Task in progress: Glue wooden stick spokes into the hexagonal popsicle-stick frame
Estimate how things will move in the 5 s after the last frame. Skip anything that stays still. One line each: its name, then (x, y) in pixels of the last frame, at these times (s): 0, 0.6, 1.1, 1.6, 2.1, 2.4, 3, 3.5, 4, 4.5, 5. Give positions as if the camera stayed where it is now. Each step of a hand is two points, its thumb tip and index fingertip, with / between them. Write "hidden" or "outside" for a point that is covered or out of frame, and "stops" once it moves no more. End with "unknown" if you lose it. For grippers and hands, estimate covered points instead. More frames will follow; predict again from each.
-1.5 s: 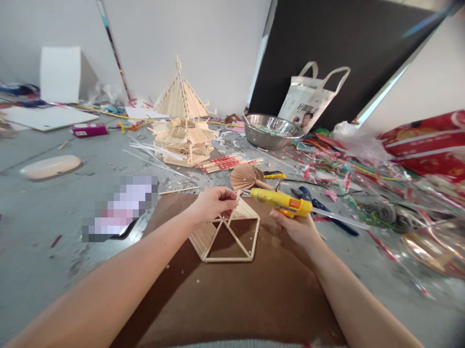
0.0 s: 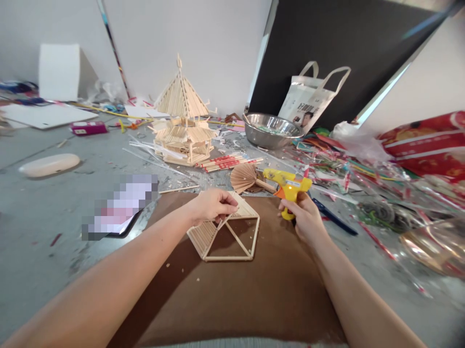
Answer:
yellow hot glue gun: (289, 184) (273, 191) stops
short wooden stick: (227, 217) (232, 245) (228, 251) (227, 254) stops
left hand: (240, 210)/(236, 210) (239, 245)/(242, 245) (236, 253)/(238, 252) (234, 256)/(237, 256) stops

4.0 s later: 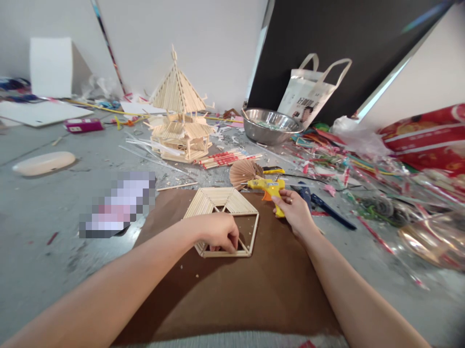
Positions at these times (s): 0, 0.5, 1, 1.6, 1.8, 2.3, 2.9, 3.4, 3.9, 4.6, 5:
left hand: (233, 254)/(234, 254) (235, 254)/(234, 253) (235, 254)/(234, 254) (235, 253)/(234, 254) (234, 254)/(234, 253) (234, 254)/(234, 253) (234, 253)/(234, 253) (239, 231)/(236, 235) (241, 212)/(236, 217) (207, 183)/(205, 186) (214, 181)/(213, 185)
right hand: (272, 197)/(278, 193) (272, 196)/(278, 193) (272, 196)/(278, 193) (272, 197)/(278, 193) (272, 197)/(278, 193) (272, 196)/(278, 193) (272, 196)/(278, 193) (272, 196)/(280, 193) (270, 196)/(274, 188) (295, 205)/(293, 205) (304, 196)/(302, 191)

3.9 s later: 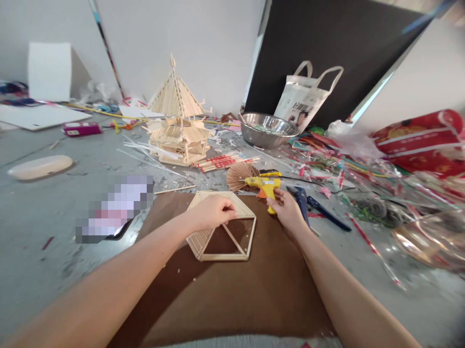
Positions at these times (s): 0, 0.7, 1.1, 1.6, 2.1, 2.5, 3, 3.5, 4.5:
thin wooden stick: hidden hidden (210, 184) (261, 205) (234, 239) (230, 249) (229, 251) stops
left hand: (238, 215)/(233, 220) (204, 186)/(203, 188) (211, 184)/(210, 188) (247, 215)/(245, 216) (234, 243)/(235, 243) (228, 252)/(229, 252) stops
right hand: (267, 198)/(271, 191) (291, 208)/(290, 207) (300, 199)/(298, 194) (276, 201)/(280, 199) (251, 232)/(253, 233) (249, 246)/(249, 248) (248, 248)/(248, 250) stops

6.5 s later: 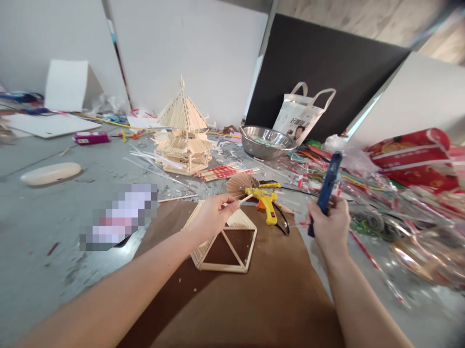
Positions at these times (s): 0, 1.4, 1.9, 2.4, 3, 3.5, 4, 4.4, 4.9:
dark blue cutting pliers: (327, 189) (276, 204) (254, 216) (254, 217) (254, 218) (252, 217) (263, 209) (262, 210) (259, 212)
thin wooden stick: (235, 204) (233, 199) (236, 205) (238, 208) (237, 209) (234, 208) (227, 230) (228, 251) (221, 261)
left hand: (240, 203)/(239, 210) (237, 199)/(236, 206) (242, 206)/(244, 209) (244, 210)/(243, 216) (244, 209)/(244, 214) (242, 209)/(238, 218) (239, 231)/(239, 231) (238, 255)/(235, 253) (236, 265)/(231, 262)
right hand: (308, 201)/(320, 198) (268, 223)/(273, 203) (260, 233)/(258, 208) (262, 236)/(256, 213) (261, 237)/(256, 225) (260, 235)/(259, 233) (263, 226)/(265, 221) (264, 227)/(267, 216) (261, 227)/(265, 214)

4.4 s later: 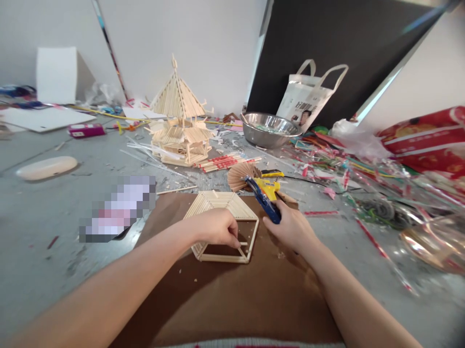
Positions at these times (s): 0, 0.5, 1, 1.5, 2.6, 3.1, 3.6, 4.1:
dark blue cutting pliers: (264, 200) (260, 202) (259, 203) (259, 204) (275, 194) (317, 190) (320, 201) (320, 205)
thin wooden stick: (228, 243) (222, 252) (221, 254) (221, 254) (221, 254) (221, 253) (229, 231) (234, 211)
left hand: (239, 246)/(235, 244) (237, 256)/(232, 253) (235, 257)/(229, 253) (234, 259)/(228, 253) (235, 258)/(230, 254) (233, 258)/(228, 255) (242, 226)/(238, 228) (242, 208)/(239, 210)
right hand: (266, 217)/(269, 206) (263, 217)/(268, 204) (263, 217)/(267, 204) (263, 218)/(266, 204) (274, 209)/(280, 193) (305, 196)/(334, 193) (310, 194)/(326, 191) (276, 200)/(276, 203)

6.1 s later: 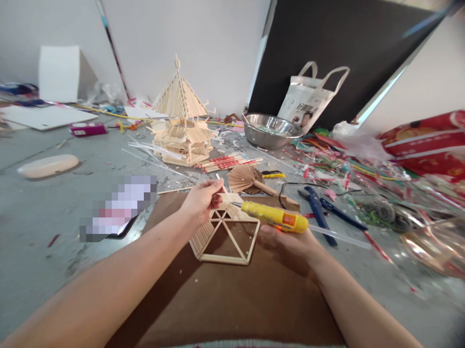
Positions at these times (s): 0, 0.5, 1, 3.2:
yellow hot glue gun: hidden (277, 217) (278, 217) (288, 205)
thin wooden stick: (224, 189) (224, 188) (224, 189) (232, 201)
left hand: (225, 181)/(222, 187) (225, 181)/(222, 187) (226, 181)/(222, 187) (241, 196)/(239, 198)

